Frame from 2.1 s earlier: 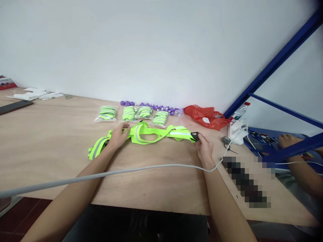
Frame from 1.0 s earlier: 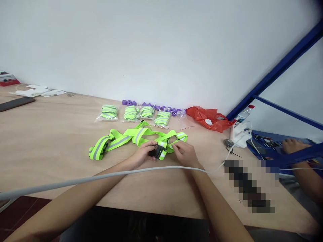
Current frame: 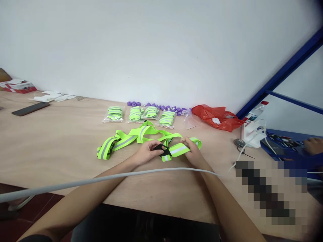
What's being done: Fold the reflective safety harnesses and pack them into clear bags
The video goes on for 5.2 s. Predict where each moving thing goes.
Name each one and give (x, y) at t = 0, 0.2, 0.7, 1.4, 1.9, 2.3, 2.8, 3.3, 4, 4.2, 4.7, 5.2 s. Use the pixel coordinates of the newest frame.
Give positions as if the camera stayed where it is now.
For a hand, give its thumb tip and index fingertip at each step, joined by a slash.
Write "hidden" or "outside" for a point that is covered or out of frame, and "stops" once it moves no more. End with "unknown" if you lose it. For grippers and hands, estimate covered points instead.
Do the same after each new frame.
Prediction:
neon green reflective safety harness: (146, 137) (146, 136) (148, 136) (147, 140) (152, 151) (153, 152) (155, 150) (153, 152) (154, 150) (155, 149) (156, 148) (154, 142)
left hand: (166, 153)/(164, 148) (162, 148)/(161, 143) (158, 144)/(161, 143) (163, 156)/(170, 161) (171, 175)/(175, 179) (171, 175)/(176, 178) (173, 170)/(175, 170) (174, 174)/(177, 175) (173, 173)/(177, 176) (173, 172)/(179, 175) (175, 170)/(182, 166) (168, 151)/(169, 147)
right hand: (181, 149)/(181, 146) (173, 156)/(172, 146) (175, 149)/(171, 145) (176, 145)/(176, 147) (176, 152)/(173, 148) (175, 161)/(171, 159) (179, 145)/(178, 143) (172, 146)/(175, 146) (181, 141)/(183, 144) (182, 139)/(185, 143) (185, 137)/(187, 138) (186, 136)/(185, 138)

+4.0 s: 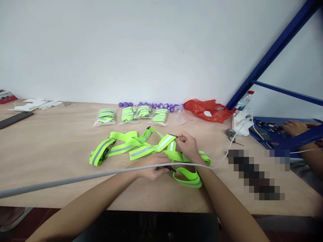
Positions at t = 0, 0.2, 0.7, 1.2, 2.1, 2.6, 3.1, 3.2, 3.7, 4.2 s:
neon green reflective safety harness: (149, 149) (149, 148) (150, 147) (148, 141) (146, 141) (147, 137) stops
left hand: (169, 170)/(173, 171) (168, 168)/(175, 171) (170, 166)/(177, 162) (163, 148)/(164, 144) (163, 159)/(158, 160) (161, 155)/(161, 153) (168, 166)/(173, 161) (168, 164)/(172, 160) (164, 155)/(170, 151) (161, 152)/(167, 146)
right hand: (174, 137)/(177, 140) (176, 135)/(179, 138) (178, 133)/(181, 134) (178, 132)/(178, 134) (183, 131)/(184, 126) (185, 132)/(184, 118) (173, 140)/(169, 142) (176, 137)/(172, 140) (184, 132)/(180, 138) (175, 139)/(176, 144)

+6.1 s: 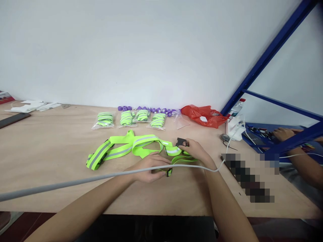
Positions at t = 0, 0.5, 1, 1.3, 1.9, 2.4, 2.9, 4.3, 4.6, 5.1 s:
left hand: (166, 174)/(174, 170) (165, 176)/(172, 160) (167, 175)/(173, 156) (166, 170)/(169, 155) (143, 139)/(146, 136) (137, 138)/(138, 134) (137, 139)/(138, 135) (126, 127)/(128, 123) (132, 136)/(130, 130) (127, 131)/(128, 131)
right hand: (180, 146)/(184, 147) (199, 130)/(203, 135) (224, 128)/(227, 130) (211, 128)/(216, 129) (205, 131)/(209, 126) (203, 131)/(204, 132) (209, 131)/(211, 134) (186, 138)/(186, 139) stops

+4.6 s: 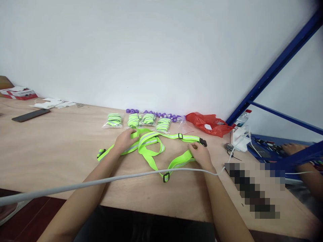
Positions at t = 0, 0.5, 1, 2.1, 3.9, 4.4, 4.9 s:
neon green reflective safety harness: (149, 145) (149, 144) (149, 144) (148, 144) (151, 152) (149, 151) (140, 162)
left hand: (138, 137)/(137, 132) (134, 132)/(135, 132) (126, 123)/(123, 130) (129, 123)/(132, 125) (127, 170)/(129, 155) (88, 154)/(91, 148) (84, 163)/(82, 161)
right hand: (189, 145)/(189, 147) (189, 145)/(188, 147) (189, 146)/(188, 147) (138, 144)/(138, 143) (166, 172)/(166, 176) (183, 169)/(184, 175) (183, 164)/(184, 169)

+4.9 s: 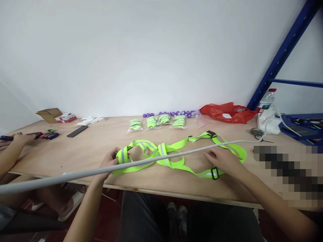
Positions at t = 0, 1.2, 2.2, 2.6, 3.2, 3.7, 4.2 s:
neon green reflective safety harness: (166, 153) (172, 160) (169, 161) (170, 164) (174, 165) (175, 165) (176, 167)
left hand: (124, 156)/(122, 156) (127, 157)/(132, 153) (122, 153)/(126, 143) (160, 173)/(160, 154) (156, 162)/(162, 153) (155, 182)/(154, 176) (151, 180)/(147, 182)
right hand: (206, 152)/(209, 158) (168, 164)/(163, 166) (179, 159)/(173, 160) (156, 166)/(151, 152) (166, 170)/(159, 159) (185, 190)/(177, 183) (198, 185)/(201, 180)

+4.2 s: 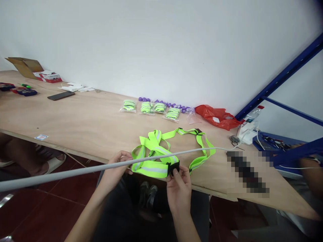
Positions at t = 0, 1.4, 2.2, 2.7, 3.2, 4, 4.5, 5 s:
neon green reflective safety harness: (160, 152) (158, 136) (161, 129) (164, 142) (176, 137) (165, 128) (168, 133) (168, 140)
left hand: (134, 158)/(130, 159) (157, 114)/(161, 97) (145, 109)/(151, 104) (152, 143)/(153, 145) (175, 136)/(180, 128) (160, 106)/(155, 107) (159, 90)/(164, 108) (185, 116)/(182, 113)
right hand: (175, 169)/(179, 166) (160, 172)/(160, 168) unknown

